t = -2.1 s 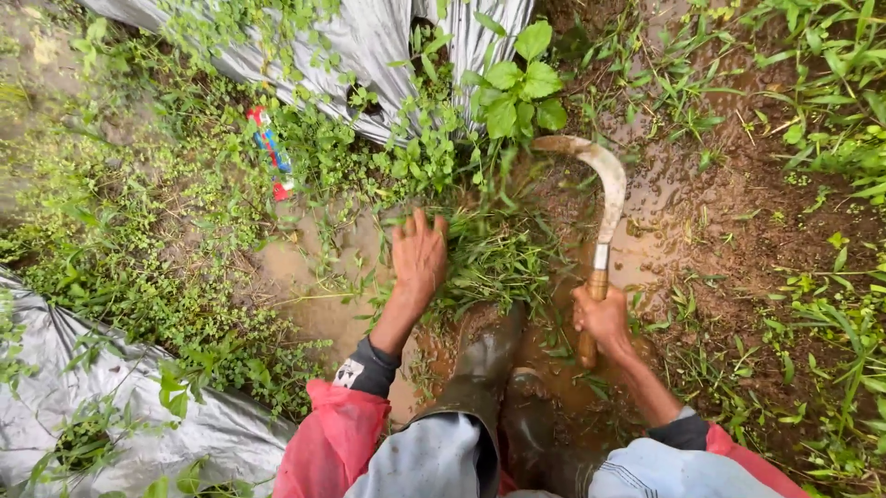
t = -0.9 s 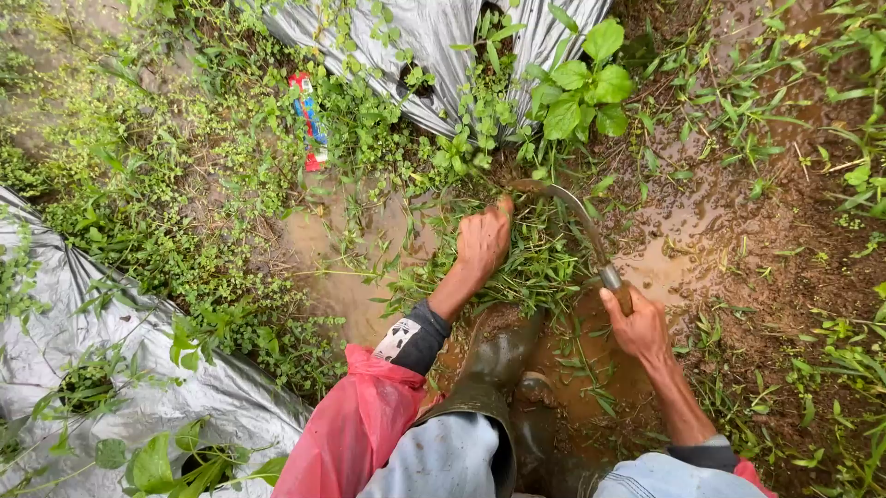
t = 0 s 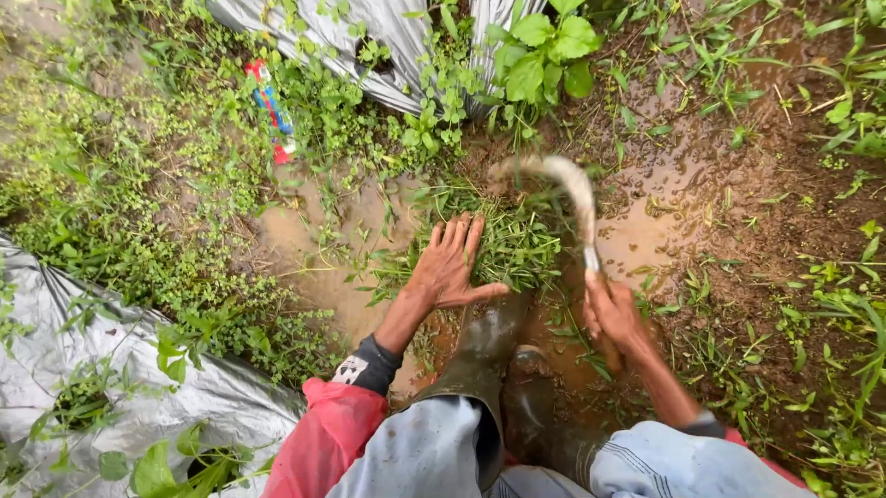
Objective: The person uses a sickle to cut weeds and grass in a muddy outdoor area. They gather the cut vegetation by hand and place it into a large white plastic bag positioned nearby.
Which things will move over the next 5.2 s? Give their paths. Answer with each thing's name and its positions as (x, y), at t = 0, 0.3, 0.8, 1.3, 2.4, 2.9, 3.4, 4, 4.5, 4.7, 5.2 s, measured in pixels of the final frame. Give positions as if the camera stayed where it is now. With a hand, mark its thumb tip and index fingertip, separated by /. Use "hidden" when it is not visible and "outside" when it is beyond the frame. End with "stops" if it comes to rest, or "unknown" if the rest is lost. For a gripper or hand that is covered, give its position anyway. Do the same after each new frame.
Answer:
sickle with wooden handle: (587, 232) (554, 245) (568, 216) (523, 176) (529, 183) (537, 231) (586, 257) (631, 233) (572, 257) (578, 274) (717, 243)
pile of cut grass: (498, 243) (502, 241) (489, 223) (477, 216) (481, 240) (495, 239) (534, 248) (545, 258) (543, 251) (545, 253) (568, 252)
left hand: (507, 288)/(480, 220) (466, 264)/(484, 206) (442, 249)/(455, 187) (429, 170)/(422, 146) (453, 255)/(447, 222) (457, 258)/(457, 201) (477, 246)/(503, 194) (501, 286)/(505, 213) (497, 217)/(527, 184) (507, 245)/(537, 206) (526, 230)/(563, 209)
right hand: (593, 271)/(590, 304) (567, 278)/(570, 309) (575, 268)/(583, 291) (538, 225)/(557, 243) (551, 231)/(560, 259) (554, 281)/(564, 292) (600, 313)/(606, 316) (617, 298)/(620, 296) (587, 315)/(590, 314) (592, 337)/(596, 338) (646, 301)/(646, 299)

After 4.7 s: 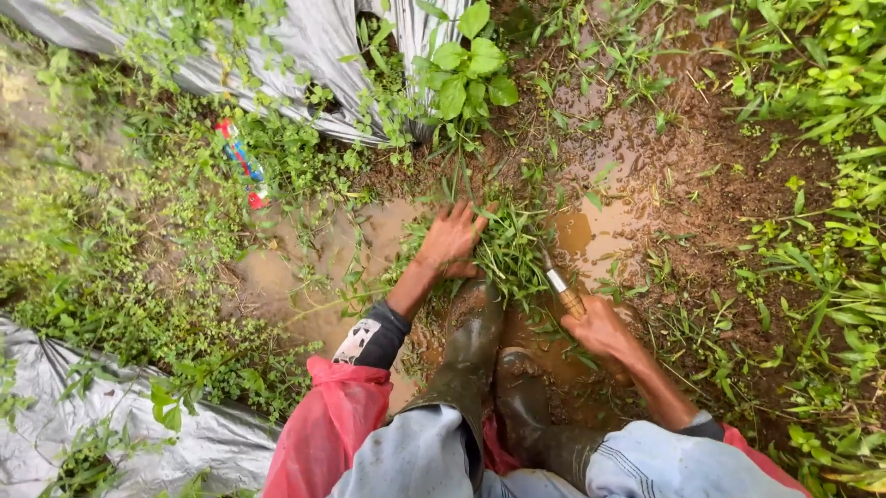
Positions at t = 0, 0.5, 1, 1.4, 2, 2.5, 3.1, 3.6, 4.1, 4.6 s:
sickle with wooden handle: (548, 266) (665, 213) (578, 256) (564, 270) (471, 237) (493, 237) (661, 205) (690, 205) (716, 226) (692, 180)
pile of cut grass: (498, 243) (517, 244) (519, 246) (502, 249) (409, 235) (435, 233) (434, 206) stops
left hand: (476, 248)/(495, 207) (492, 232)/(521, 206) (506, 235)/(523, 208) (480, 257)/(501, 206) (368, 244)/(372, 198) (417, 262)/(411, 200) (427, 262)/(415, 186) (541, 204)/(571, 175) (625, 102)/(631, 85) (609, 111)/(614, 112)
right hand: (572, 323)/(575, 324) (613, 279)/(613, 277) (582, 305)/(582, 306) (577, 323)/(584, 325) (504, 279)/(509, 280) (514, 280)/(527, 277) (630, 265)/(641, 268) (668, 258)/(637, 249) (679, 276)/(661, 275) (666, 228)/(640, 243)

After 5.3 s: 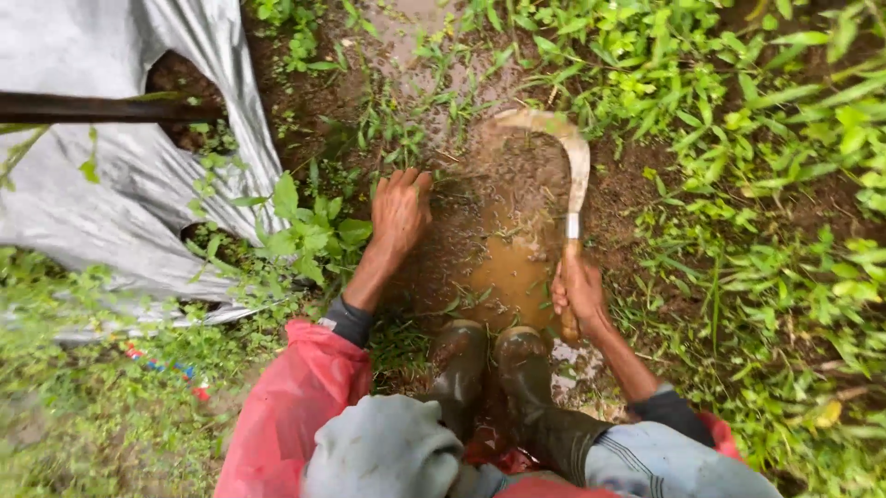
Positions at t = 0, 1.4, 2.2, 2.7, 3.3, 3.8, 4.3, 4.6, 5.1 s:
sickle with wooden handle: (576, 203) (500, 190) (491, 190) (489, 182) (494, 137) (480, 134) (489, 120) (461, 91) (518, 167)
left hand: (425, 191)/(427, 195) (432, 229)/(435, 238) (423, 237)/(429, 236) (417, 230)/(409, 231) (433, 237)/(402, 221) (424, 236)/(407, 233) (419, 233)/(411, 247) (409, 234)/(404, 246) (408, 241)/(412, 238)
right hand: (568, 255)/(558, 279) (515, 228)/(504, 255) (513, 230)/(505, 264) (500, 225)/(493, 254) (495, 190)/(486, 215) (487, 191)/(480, 214) (494, 172)/(483, 201) (468, 140)/(463, 170) (513, 221)/(505, 243)

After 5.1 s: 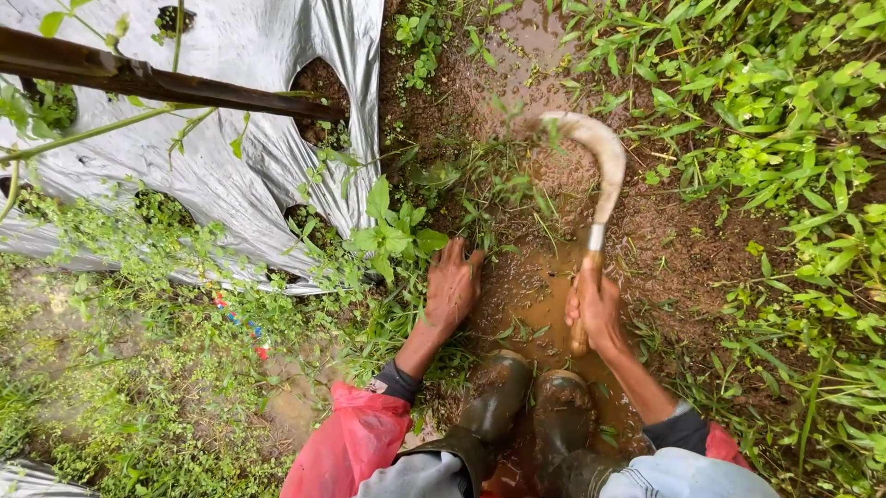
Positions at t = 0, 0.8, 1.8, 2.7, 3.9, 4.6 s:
sickle with wooden handle: (604, 210) (627, 222) (552, 254) (552, 262) (531, 227) (556, 255)
left hand: (476, 260)/(480, 258) (498, 239)/(519, 211) (443, 262)/(461, 250) (437, 305)/(457, 286) (441, 218)/(430, 203) (460, 304)/(462, 293)
right hand: (586, 263)/(573, 283) (620, 278)/(602, 304) (564, 290)/(557, 325) (570, 301)/(566, 334) (552, 274)/(546, 309) (571, 307)/(566, 336)

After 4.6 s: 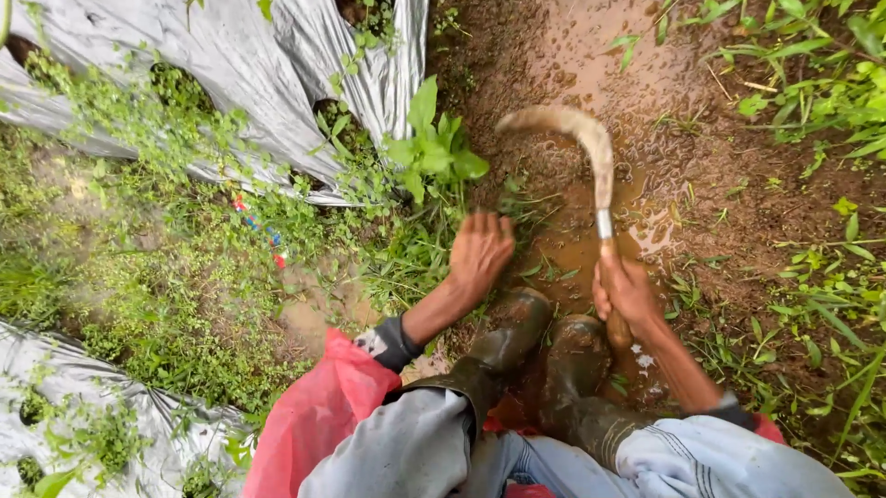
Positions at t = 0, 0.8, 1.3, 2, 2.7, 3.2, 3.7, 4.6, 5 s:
sickle with wooden handle: (604, 196) (604, 212) (662, 159) (609, 168) (589, 190) (630, 175) (649, 183) (649, 188) (582, 163)
broad-leafed green plant: (433, 149) (415, 218) (406, 223) (404, 227) (407, 252) (412, 233) (412, 233) (400, 243) (428, 254)
left hand: (489, 237)/(493, 227) (457, 213)/(460, 192) (454, 212)/(460, 194) (460, 218)/(462, 207) (464, 261)/(470, 259) (467, 188)/(480, 155) (493, 228)/(503, 220) (470, 254)/(472, 241) (434, 232)/(378, 172)
right hand: (610, 253)/(598, 283) (602, 274)/(603, 282) (597, 226)/(600, 239) (584, 238)/(586, 244) (589, 258)/(594, 270) (607, 249)/(611, 250) (622, 257)/(628, 259) (618, 259)/(623, 262) (561, 230)/(571, 241)

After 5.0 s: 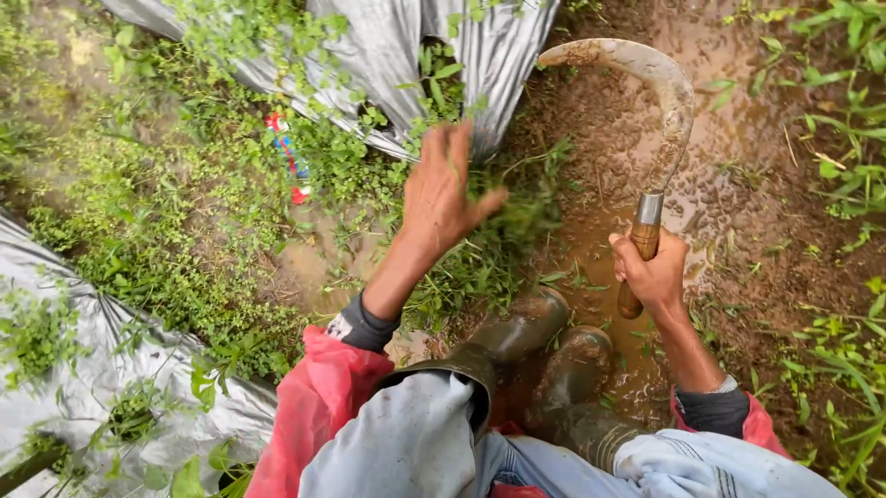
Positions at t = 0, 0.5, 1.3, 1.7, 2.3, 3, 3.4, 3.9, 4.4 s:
sickle with wooden handle: (659, 177) (592, 151) (591, 157) (598, 153) (607, 156) (635, 159) stops
broad-leafed green plant: (515, 214) (489, 201) (459, 184) stops
small bunch of leafy weeds: (440, 77) (440, 77) (428, 81) (426, 88) (345, 54) (431, 56) (462, 55) (456, 86) (419, 47)
left hand: (500, 201)/(468, 124) (452, 146)/(445, 139) (440, 111)/(427, 133) (425, 115)/(425, 135) (355, 72)/(360, 73) (417, 72)/(420, 66) (432, 74)/(445, 62) (444, 104)/(448, 67) (404, 62)/(412, 44)
right hand: (616, 236)/(623, 248) (562, 217)/(567, 224) (560, 221)/(566, 231) (563, 215)/(568, 225) (565, 216)/(568, 223) (588, 220)/(593, 226) stops

